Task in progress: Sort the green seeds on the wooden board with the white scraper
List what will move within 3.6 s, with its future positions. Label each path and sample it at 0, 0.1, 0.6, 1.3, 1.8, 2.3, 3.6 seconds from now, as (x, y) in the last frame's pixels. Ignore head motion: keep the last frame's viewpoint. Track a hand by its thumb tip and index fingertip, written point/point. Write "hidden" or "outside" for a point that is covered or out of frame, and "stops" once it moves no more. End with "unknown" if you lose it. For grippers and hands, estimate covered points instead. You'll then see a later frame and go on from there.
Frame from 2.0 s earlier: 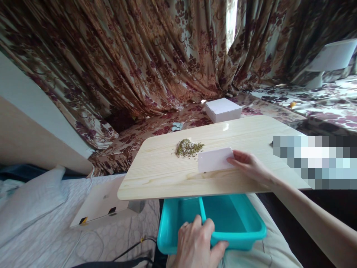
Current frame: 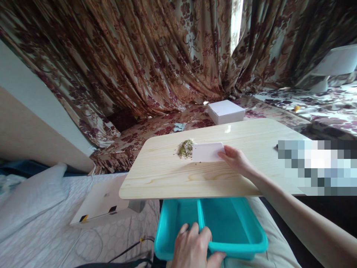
white plastic scraper: (208, 153) (208, 153) (213, 170) (211, 145) (208, 148) (207, 150) (210, 159)
right hand: (217, 153)/(219, 154) (216, 154)/(218, 156) (224, 167)/(223, 168) (220, 146)/(219, 148) (218, 148)/(218, 150) (217, 150)/(217, 153) (220, 158)/(219, 159)

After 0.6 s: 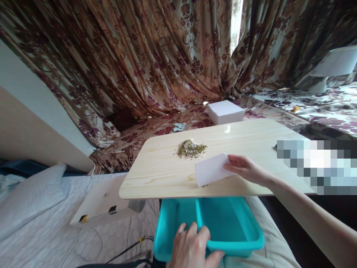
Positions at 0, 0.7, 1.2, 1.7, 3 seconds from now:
white plastic scraper: (213, 170) (210, 145) (208, 148) (206, 150) (209, 158)
right hand: (223, 166)/(222, 168) (219, 146)/(219, 148) (218, 148)/(218, 150) (217, 150)/(217, 153) (219, 158)/(219, 159)

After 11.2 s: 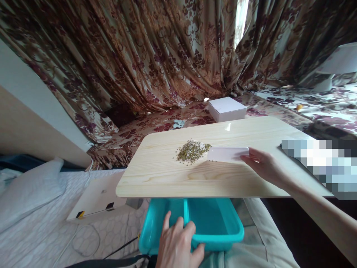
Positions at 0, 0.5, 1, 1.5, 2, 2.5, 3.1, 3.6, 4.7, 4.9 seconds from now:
white plastic scraper: (228, 154) (228, 179) (213, 156) (207, 156) (206, 156) (207, 177) (202, 155) (202, 156) (208, 153) (210, 152)
teal divided tray: (191, 225) (194, 224) (191, 224) (186, 224) (184, 224) (182, 224) (181, 224) (181, 224) (197, 228) (197, 228)
left hand: (194, 239)/(194, 238) (197, 239)/(196, 242) (191, 241)/(191, 242) (188, 239)/(186, 241) (185, 240)/(184, 241) (183, 239)/(183, 240) (182, 241)/(182, 240) (182, 240)/(182, 239) (196, 246)/(193, 246) (201, 248)/(194, 242)
right hand: (241, 157)/(243, 160) (243, 180)/(252, 186) (227, 162)/(230, 166) (220, 159)/(224, 164) (219, 160)/(223, 165) (219, 174)/(222, 178) (214, 158)/(219, 164) (213, 159)/(219, 165) unknown

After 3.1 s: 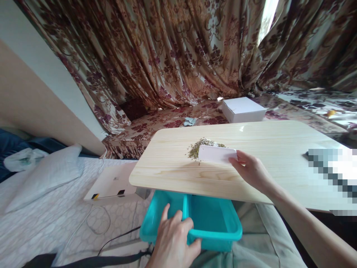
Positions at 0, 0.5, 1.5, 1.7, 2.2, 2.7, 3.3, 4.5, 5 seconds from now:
white plastic scraper: (218, 155) (217, 156) (224, 153) (226, 152) hidden hidden (223, 157) (220, 165) (230, 184)
teal divided tray: (191, 220) (191, 220) (209, 226) (208, 226) (207, 225) stops
left hand: (192, 236)/(192, 235) (193, 235)/(192, 235) (207, 244)/(204, 243) (212, 246)/(205, 240) (212, 245)/(204, 238) (212, 244)/(204, 239) (213, 244)/(204, 238) (210, 239)/(204, 236) (211, 239)/(205, 235)

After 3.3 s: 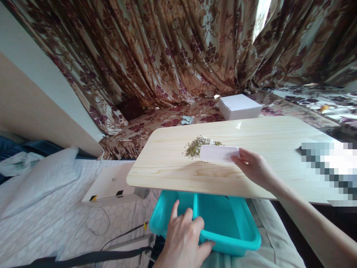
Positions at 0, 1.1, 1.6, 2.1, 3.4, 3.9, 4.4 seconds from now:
white plastic scraper: (219, 154) (216, 162) (226, 180) (226, 148) (223, 154) stops
left hand: (210, 240)/(201, 235) (207, 235)/(202, 232) (208, 235)/(202, 231) (205, 235)/(199, 232) stops
right hand: (232, 158)/(235, 163) (229, 164)/(232, 169) (242, 175)/(245, 180) (240, 153)/(238, 155) (236, 159)/(240, 163) (235, 159)/(236, 163) (235, 160)/(236, 163)

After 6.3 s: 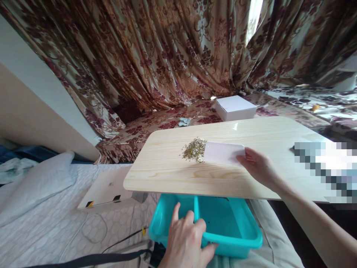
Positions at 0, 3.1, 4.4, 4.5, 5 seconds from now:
white plastic scraper: (224, 153) (220, 154) (218, 158) (217, 160) (216, 163)
left hand: (212, 242)/(203, 236) (204, 238)/(199, 235) stops
right hand: (236, 158)/(235, 158) (232, 157)/(232, 158) (230, 161)/(237, 165) stops

